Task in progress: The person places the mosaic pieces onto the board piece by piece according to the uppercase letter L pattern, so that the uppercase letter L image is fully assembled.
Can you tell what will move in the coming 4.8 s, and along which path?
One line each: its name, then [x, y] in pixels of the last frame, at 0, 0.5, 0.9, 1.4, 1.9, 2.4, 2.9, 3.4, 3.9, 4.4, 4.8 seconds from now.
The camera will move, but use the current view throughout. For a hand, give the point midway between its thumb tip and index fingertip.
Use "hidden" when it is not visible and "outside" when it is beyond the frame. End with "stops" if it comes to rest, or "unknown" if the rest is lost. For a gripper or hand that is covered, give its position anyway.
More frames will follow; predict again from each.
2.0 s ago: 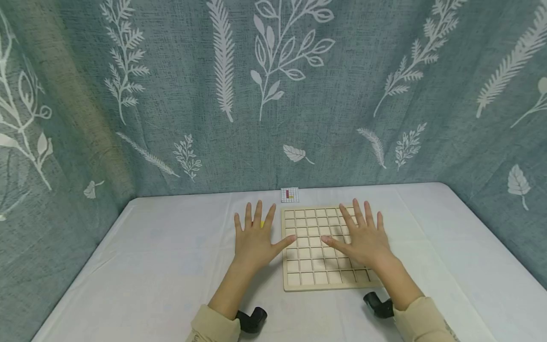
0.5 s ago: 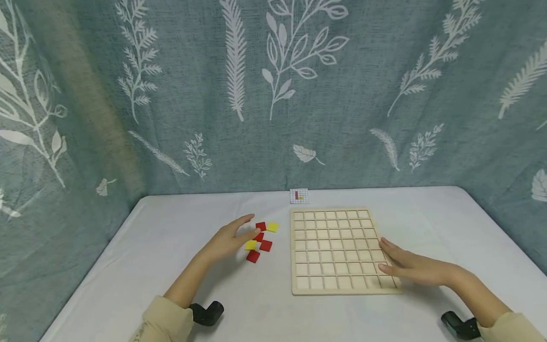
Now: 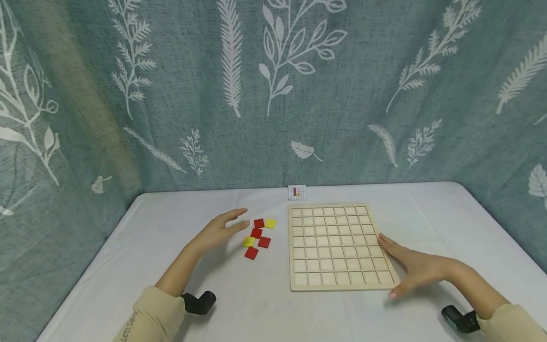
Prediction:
red square mosaic tile: [259, 223] [259, 223] [259, 223] [259, 222] [260, 222] [258, 221] [258, 221] [260, 218] [258, 215] [264, 216] [279, 217]
left hand: [238, 215] [243, 217] [251, 217] [252, 222] [251, 221] [249, 220] [249, 221] [253, 219] [251, 215] [257, 216] [271, 218]

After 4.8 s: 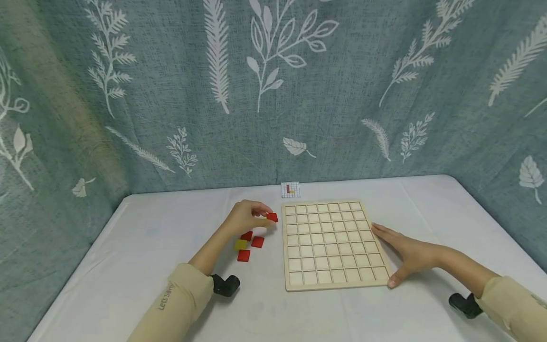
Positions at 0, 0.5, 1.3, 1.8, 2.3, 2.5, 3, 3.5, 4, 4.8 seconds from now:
red square mosaic tile: [272, 217] [293, 215] [311, 216] stops
left hand: [263, 217] [284, 216] [302, 215] [305, 216] [308, 208] [310, 207] [312, 215] [293, 232] [253, 243] [236, 251]

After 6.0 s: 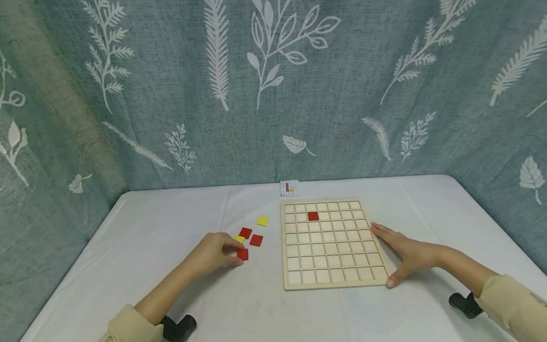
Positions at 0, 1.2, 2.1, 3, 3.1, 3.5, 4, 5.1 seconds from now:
red square mosaic tile: [243, 254] [243, 258] [244, 250] [270, 236] [274, 234] [288, 226] [304, 222] [315, 224]
left hand: [235, 254] [236, 257] [236, 250] [261, 237] [265, 234] [279, 226] [296, 222] [307, 225]

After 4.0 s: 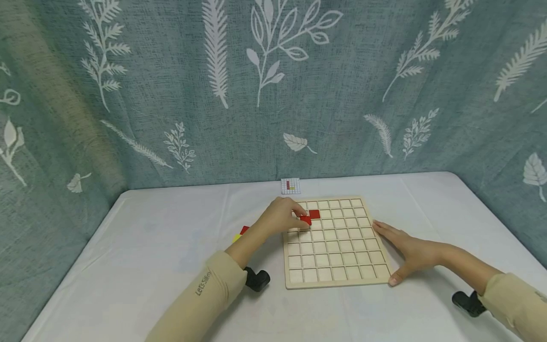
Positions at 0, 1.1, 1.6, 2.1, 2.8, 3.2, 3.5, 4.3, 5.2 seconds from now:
red square mosaic tile: [305, 220] [316, 223] stops
left hand: [297, 220] [308, 223] [308, 224] [312, 223] [274, 228] [247, 220] [243, 225] [247, 236] [248, 240]

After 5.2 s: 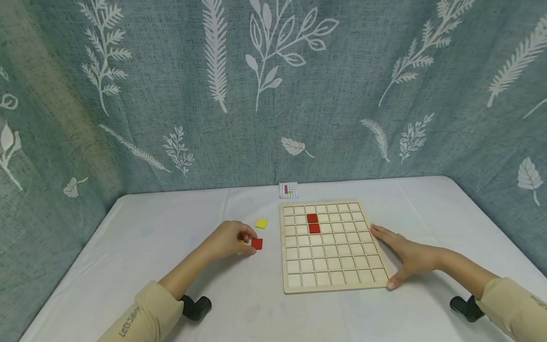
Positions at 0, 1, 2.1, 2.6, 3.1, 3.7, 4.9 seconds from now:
red square mosaic tile: [256, 244] [256, 234] [253, 230] [265, 229] [289, 231] [311, 236] [317, 237]
left hand: [246, 244] [246, 233] [244, 230] [255, 230] [280, 232] [302, 234] [312, 238]

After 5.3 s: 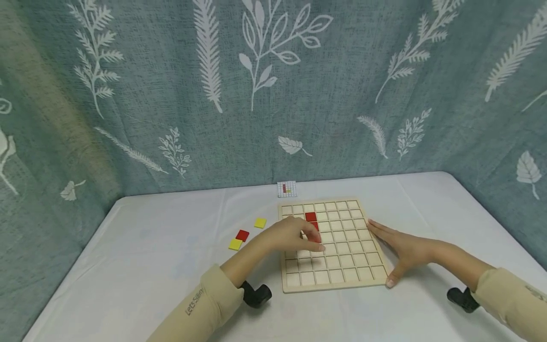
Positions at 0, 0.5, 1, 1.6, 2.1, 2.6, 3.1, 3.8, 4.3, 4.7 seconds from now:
red square mosaic tile: [243, 236] [243, 236] [243, 236] [243, 234] [244, 234] [245, 232] [244, 233] [244, 232] [244, 226] [244, 224]
left hand: [309, 245] [271, 235] [237, 233] [236, 232] [237, 232] [239, 231] [236, 232] [236, 232] [237, 227] [238, 225]

